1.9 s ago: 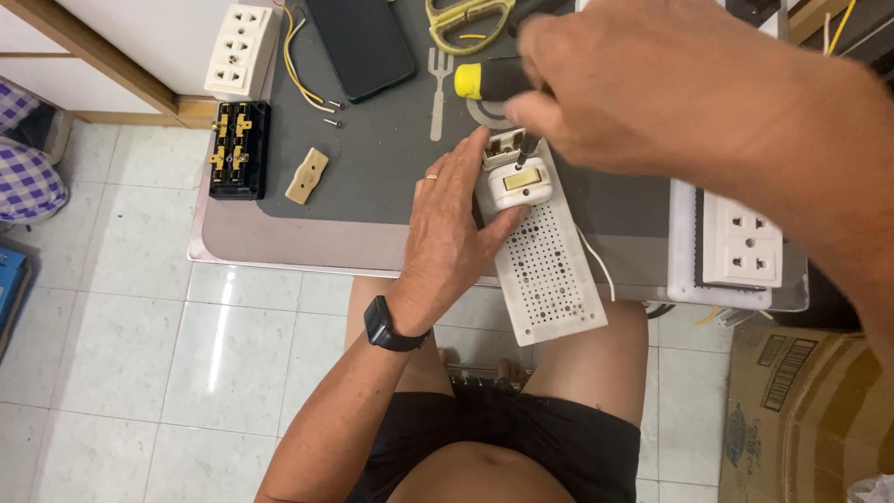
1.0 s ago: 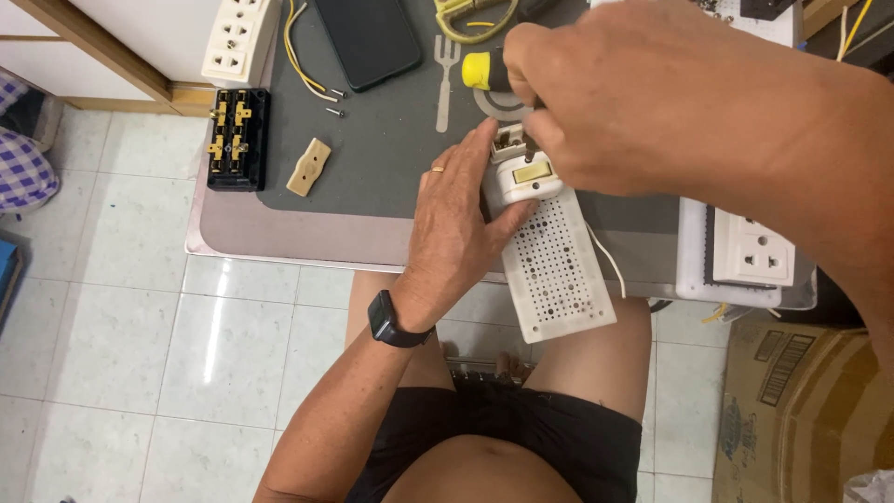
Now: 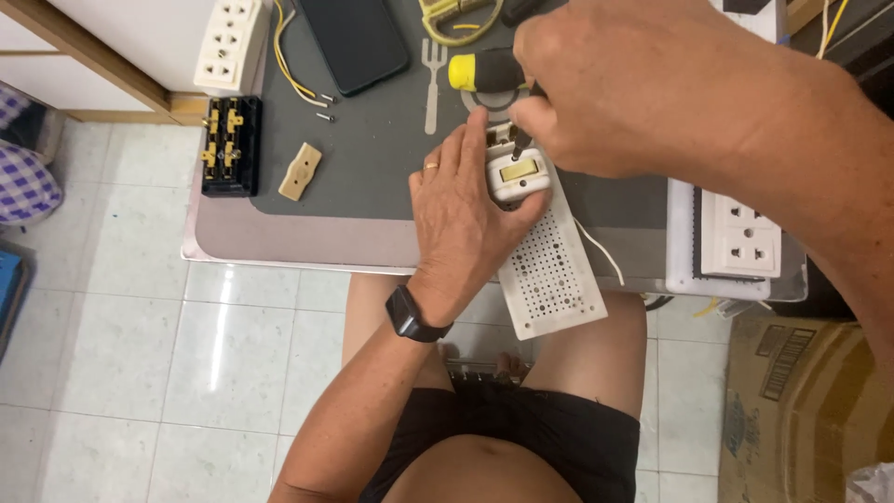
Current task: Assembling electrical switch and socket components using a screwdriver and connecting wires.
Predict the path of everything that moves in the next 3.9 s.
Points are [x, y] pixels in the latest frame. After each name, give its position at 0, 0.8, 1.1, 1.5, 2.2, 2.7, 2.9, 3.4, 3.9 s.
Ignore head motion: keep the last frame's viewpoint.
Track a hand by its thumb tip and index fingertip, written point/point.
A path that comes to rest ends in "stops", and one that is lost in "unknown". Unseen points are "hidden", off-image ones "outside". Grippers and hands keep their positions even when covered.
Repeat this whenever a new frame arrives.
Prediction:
white perforated board with switch: [541, 233] [526, 226] [527, 225] [498, 235] [498, 231] [506, 230] [512, 227] [508, 219] [519, 220]
slim screwdriver with blue cap: [524, 137] [577, 240] [569, 238] [535, 307] [642, 120] [612, 140] [609, 141] [606, 144] [599, 147]
left hand: [542, 189]/[481, 111] [497, 146]/[509, 116] [503, 144]/[512, 117] [476, 144]/[502, 122] [508, 309]/[477, 260] [519, 309]/[492, 253] [523, 306]/[490, 255] [531, 304]/[491, 248] [426, 270]/[401, 209]
right hand: [540, 94]/[584, 95] [588, 273]/[579, 253] [586, 280]/[578, 262] [563, 334]/[548, 327] [655, 158]/[643, 144] [626, 169]/[614, 154] [628, 169]/[617, 157] [623, 172]/[616, 157] [620, 174]/[614, 159]

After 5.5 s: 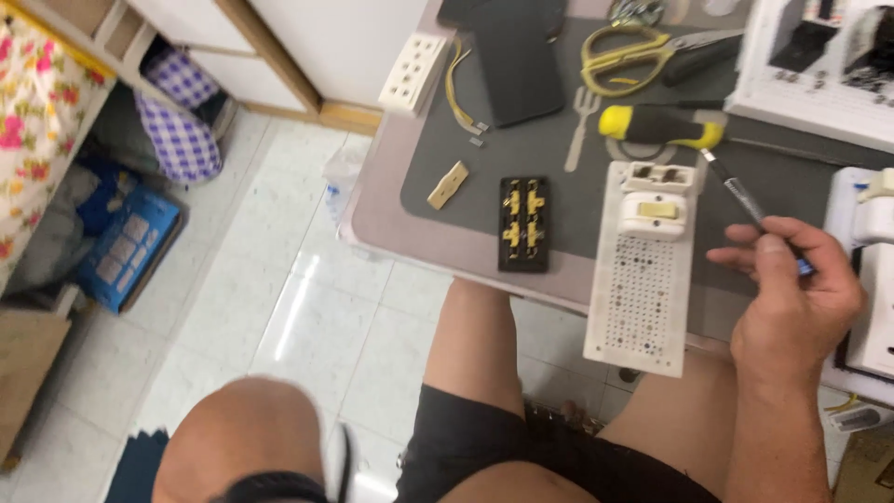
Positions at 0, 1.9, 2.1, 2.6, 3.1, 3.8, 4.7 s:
slim screwdriver with blue cap: [753, 211] [653, 470] outside [607, 415] [602, 438] [576, 475] [563, 500]
short yellow wire: [451, 89] [393, 144] [408, 176] [503, 381] [521, 420] [507, 439] [495, 448]
left hand: [745, 291]/[769, 223] [381, 173]/[386, 179] [383, 221]/[387, 243] [467, 388]/[459, 402] [513, 427]/[531, 413] [488, 444]/[478, 446] [475, 446]/[455, 440]
right hand: [768, 243]/[766, 224] outside/[706, 488] outside [555, 398]/[546, 394] [539, 419]/[531, 415] [534, 423]/[531, 426] [511, 447]/[549, 477]

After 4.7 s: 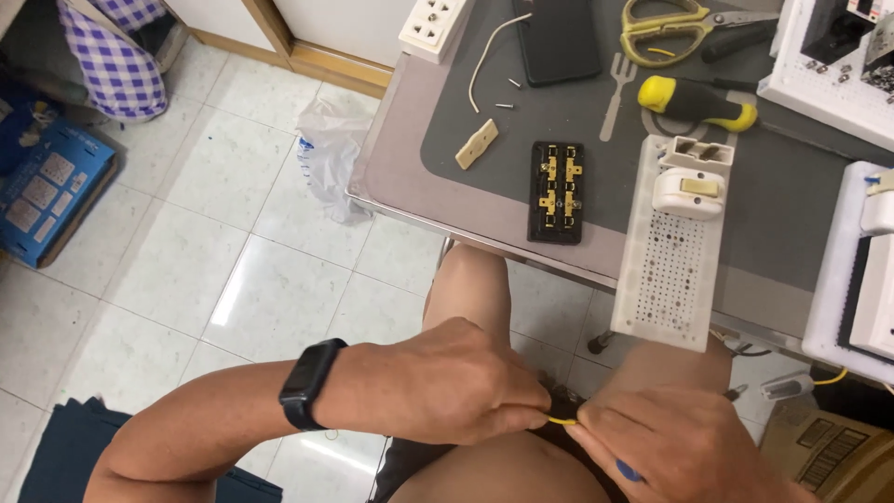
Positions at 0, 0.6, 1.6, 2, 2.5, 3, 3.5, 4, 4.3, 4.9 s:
slim screwdriver with blue cap: [629, 469] [680, 334] [596, 147] [593, 153] [568, 182] [564, 178] [571, 181] [605, 156] [613, 156] [578, 165]
short yellow wire: [562, 421] [578, 312] [542, 160] [538, 169] [523, 176] [535, 186] [538, 191] [543, 189] [532, 190] [535, 186]
left hand: [541, 418]/[511, 412] [552, 295]/[531, 319] [523, 164]/[528, 161] [526, 174]/[528, 172] [526, 182]/[534, 172] [528, 201]/[534, 187] [550, 219]/[534, 182] [570, 223]/[537, 175] [546, 221]/[541, 169] [529, 213]/[551, 173]
right hand: [568, 419]/[610, 447] [600, 327]/[650, 378] [577, 154]/[563, 169] [578, 152]/[561, 158] [560, 164]/[558, 186] [553, 167]/[557, 194] [566, 177]/[552, 200] [594, 176]/[583, 175] [604, 164]/[588, 158] [571, 163]/[580, 183]

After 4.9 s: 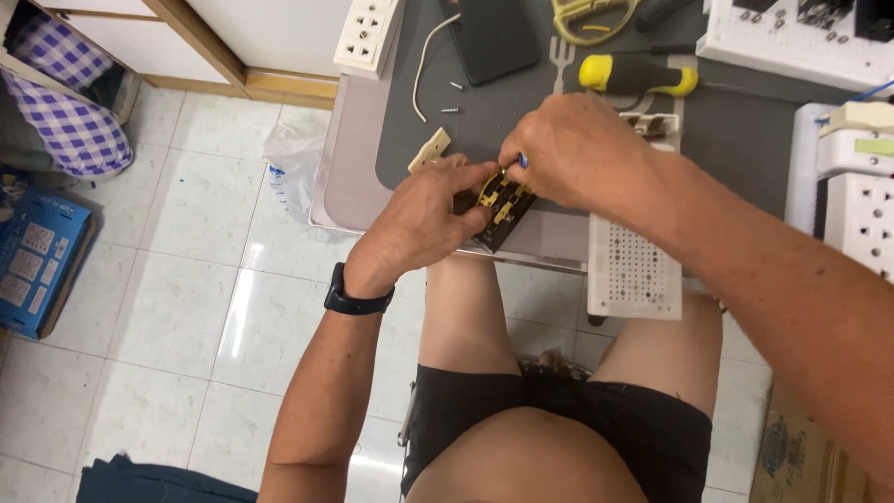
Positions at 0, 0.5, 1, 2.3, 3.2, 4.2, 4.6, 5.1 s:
slim screwdriver with blue cap: [524, 159] [630, 91] [620, 19] [562, 98] [534, 107] [543, 117] [523, 137] [533, 124]
short yellow wire: [486, 187] [484, 188] [470, 207] [467, 210] stops
right hand: [517, 158]/[529, 176] [513, 161]/[535, 172] [563, 23]/[578, 67] [528, 54]/[507, 48] [513, 74]/[494, 42] [502, 135]/[572, 107] [527, 142]/[498, 112] [505, 137]/[576, 122]

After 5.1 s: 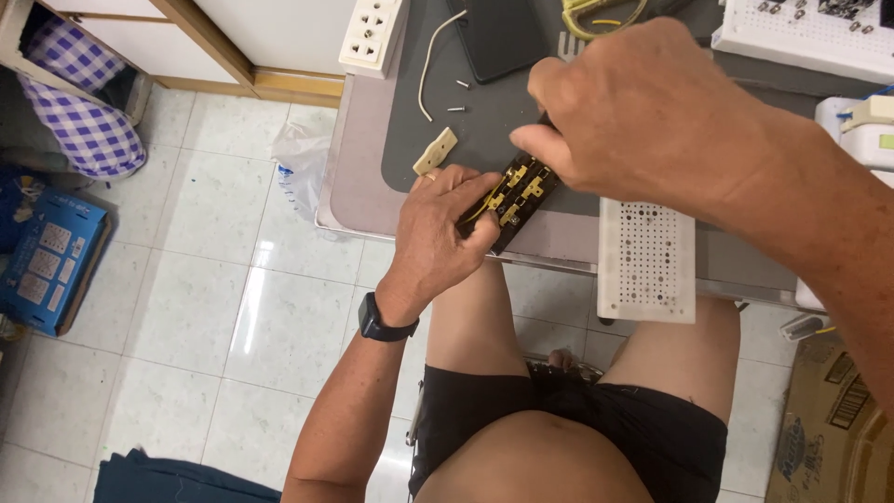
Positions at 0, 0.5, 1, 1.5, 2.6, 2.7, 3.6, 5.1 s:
slim screwdriver with blue cap: [545, 120] [546, 109] [537, 113] [535, 111] [644, 475] [682, 464] [707, 414] [673, 450]
black socket base with brass contacts: [513, 198] [515, 198] [517, 197] [512, 196] [528, 185] stops
short white wire: [426, 57] [426, 57] [426, 57] [426, 57] [455, 10] [495, 111] [672, 469] [607, 385]
left hand: [483, 214]/[500, 182] [481, 217]/[501, 185] [485, 216]/[506, 185] [486, 214]/[501, 179] [440, 16]/[424, 46] [493, 74]/[472, 125] [689, 394]/[664, 392] [620, 362]/[555, 397]
right hand: [516, 135]/[589, 118] [523, 118]/[589, 106] [530, 129]/[547, 115] [522, 133]/[550, 119] [630, 470]/[619, 436] [649, 442]/[634, 412] [652, 383]/[666, 430] [621, 378]/[647, 417]

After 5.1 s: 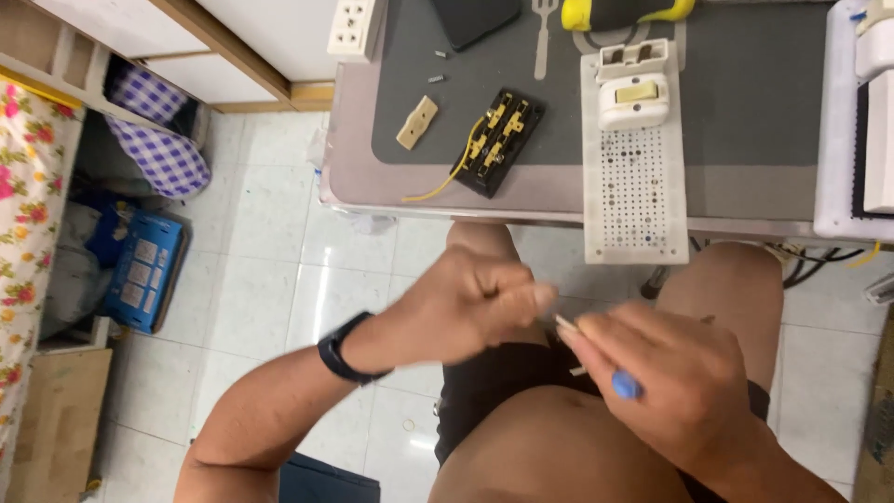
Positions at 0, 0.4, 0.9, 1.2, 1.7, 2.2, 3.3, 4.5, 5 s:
slim screwdriver with blue cap: [626, 384] [660, 325] [629, 350] [610, 373] [572, 346] [576, 340] [617, 305] [553, 271] [546, 224]
short white wire: [570, 328] [601, 376] [579, 349] [566, 358] [539, 335] [536, 363] [568, 338] [437, 218] [402, 147]
left hand: [552, 291]/[495, 331] [559, 316]/[594, 272] [594, 316]/[557, 352] [582, 315]/[572, 347] [567, 277]/[484, 305] [564, 278]/[521, 328] [471, 276]/[471, 282] [467, 257]/[434, 272] [433, 137]/[426, 166]
right hand: [574, 316]/[602, 353] [581, 330]/[583, 347] [551, 366]/[572, 379] [542, 377]/[549, 385] [523, 355]/[573, 360] [522, 350]/[540, 357] [551, 315]/[587, 328] [502, 258]/[501, 238] [498, 224]/[495, 215]

